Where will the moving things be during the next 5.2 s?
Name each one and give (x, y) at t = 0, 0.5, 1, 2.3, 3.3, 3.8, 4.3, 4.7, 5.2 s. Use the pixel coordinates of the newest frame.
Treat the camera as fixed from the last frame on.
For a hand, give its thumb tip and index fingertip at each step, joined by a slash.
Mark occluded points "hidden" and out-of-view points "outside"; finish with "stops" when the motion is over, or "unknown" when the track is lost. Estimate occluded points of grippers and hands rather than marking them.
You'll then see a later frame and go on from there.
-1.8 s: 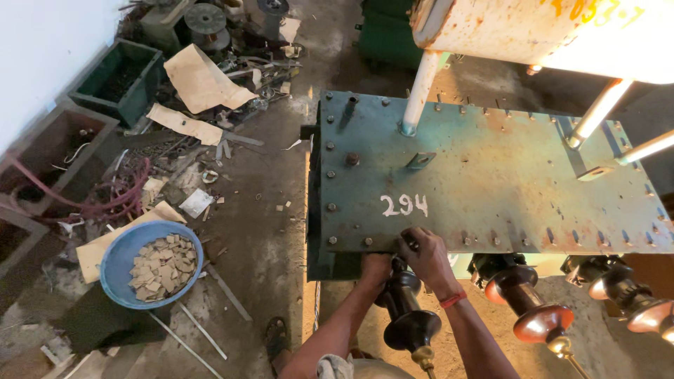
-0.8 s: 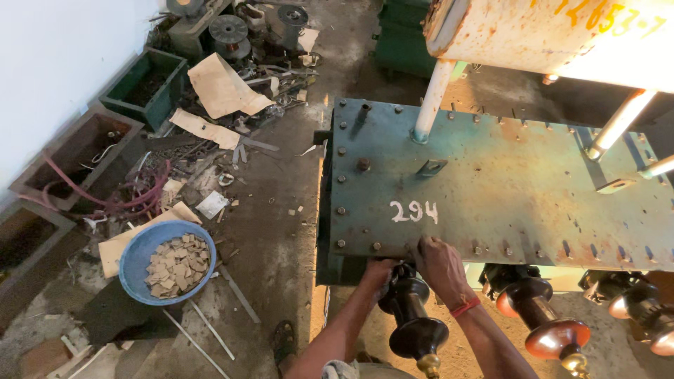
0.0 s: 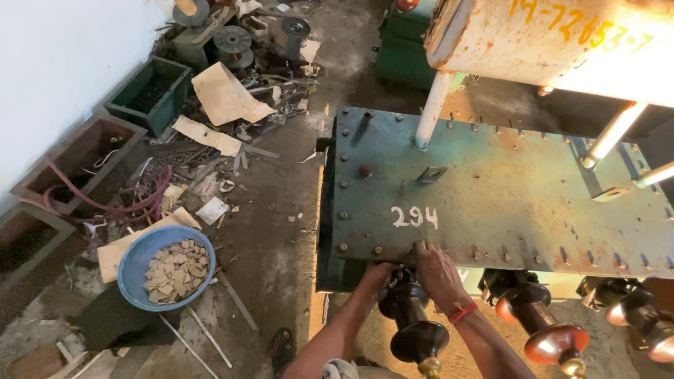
left hand: (401, 265)/(401, 259) (401, 263)/(402, 255) (406, 265)/(405, 263) (409, 261)/(410, 258) (402, 263)/(399, 261) (403, 259)/(408, 264) (405, 261)/(404, 268) (400, 267)/(402, 270) (412, 264)/(421, 272)
right hand: (418, 256)/(418, 248) (410, 247)/(422, 256) (423, 260)/(417, 247) (411, 248)/(408, 248) (416, 241)/(414, 235) (406, 246)/(404, 238) (403, 245)/(403, 234) (414, 250)/(417, 231) (422, 281)/(417, 279)

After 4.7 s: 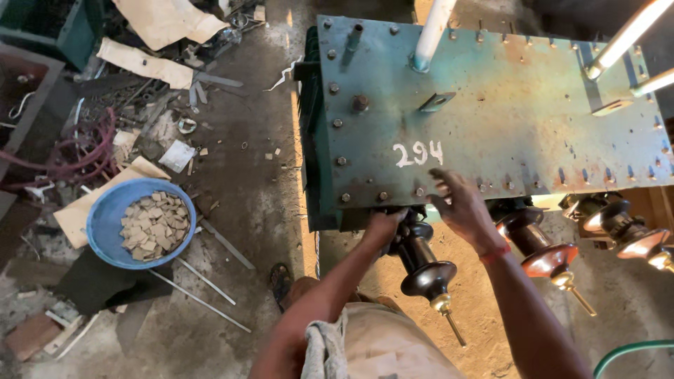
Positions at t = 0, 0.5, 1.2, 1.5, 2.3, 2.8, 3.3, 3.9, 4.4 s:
left hand: (406, 210)/(408, 212) (427, 211)/(435, 216) (464, 185)/(460, 177) (463, 186)/(458, 183) (457, 185)/(451, 189) stops
right hand: (431, 197)/(432, 176) (439, 226)/(432, 223) (410, 188)/(408, 183) (413, 190)/(408, 186) (414, 194)/(409, 187) (414, 192)/(408, 188) (416, 192)/(406, 187) (420, 186)/(413, 181) (423, 187)/(414, 181)

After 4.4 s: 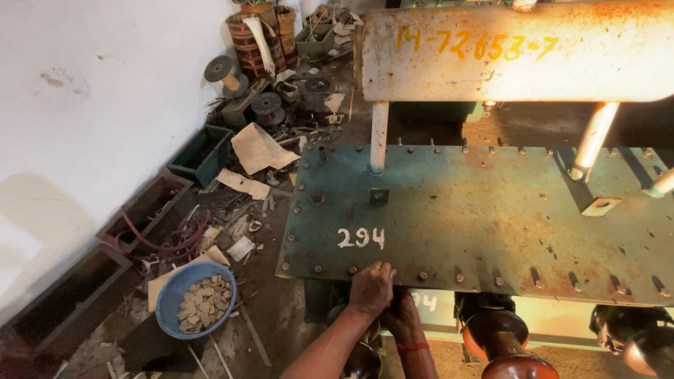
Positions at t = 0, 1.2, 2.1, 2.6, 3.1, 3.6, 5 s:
handful of small metal nuts: hidden hidden (398, 314) (416, 328) hidden hidden hidden
left hand: (393, 272)/(387, 275) (393, 274)/(386, 277) (386, 279)/(387, 283) (419, 309)/(424, 318) (429, 281)/(422, 277) (425, 279)/(418, 277) (424, 276)/(417, 268)
right hand: (396, 279)/(387, 272) (388, 285)/(384, 280) (405, 295)/(400, 300) (427, 320)/(416, 318) (425, 284)/(423, 279) (424, 288)/(422, 281) (423, 285)/(418, 276)

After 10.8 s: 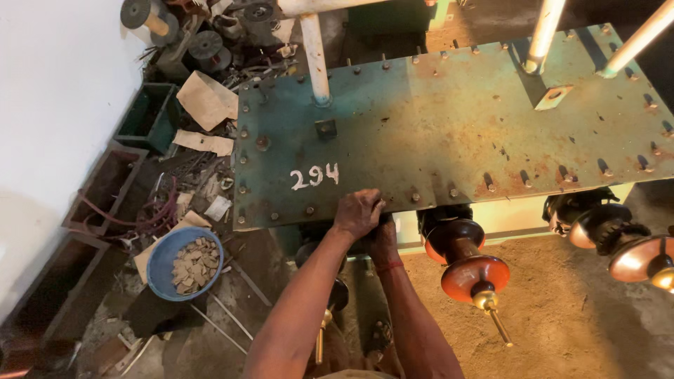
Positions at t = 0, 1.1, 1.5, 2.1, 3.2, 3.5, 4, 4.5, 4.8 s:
handful of small metal nuts: hidden (378, 250) (409, 238) hidden hidden hidden hidden hidden hidden
left hand: (382, 203)/(375, 201) (382, 240)/(385, 245) (401, 218)/(403, 218) (441, 191)/(434, 186) (432, 203)/(426, 200) (431, 205)/(424, 202) (429, 205)/(421, 202) stops
right hand: (387, 205)/(376, 198) (373, 249)/(377, 240) (421, 228)/(417, 227) (433, 211)/(431, 200) (420, 215)/(419, 210) (417, 217)/(415, 209) (419, 216)/(416, 211) (427, 219)/(416, 212) (424, 212)/(415, 205)

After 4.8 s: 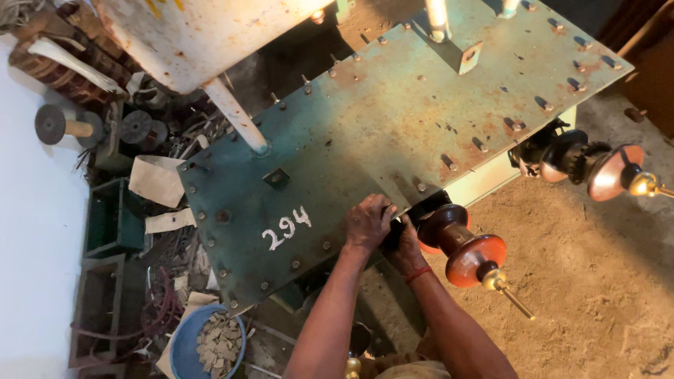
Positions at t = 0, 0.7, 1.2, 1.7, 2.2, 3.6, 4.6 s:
left hand: (394, 207)/(384, 207) (391, 211)/(382, 211) (393, 209)/(384, 207) (400, 209)/(390, 208) (401, 215)/(393, 213) (456, 220)/(465, 208) (458, 158)/(451, 152)
right hand: (398, 212)/(386, 210) (399, 217)/(389, 209) (398, 216)/(388, 209) (397, 212)/(386, 212) (401, 217)/(386, 213) (464, 232)/(450, 228) (442, 170)/(430, 170)

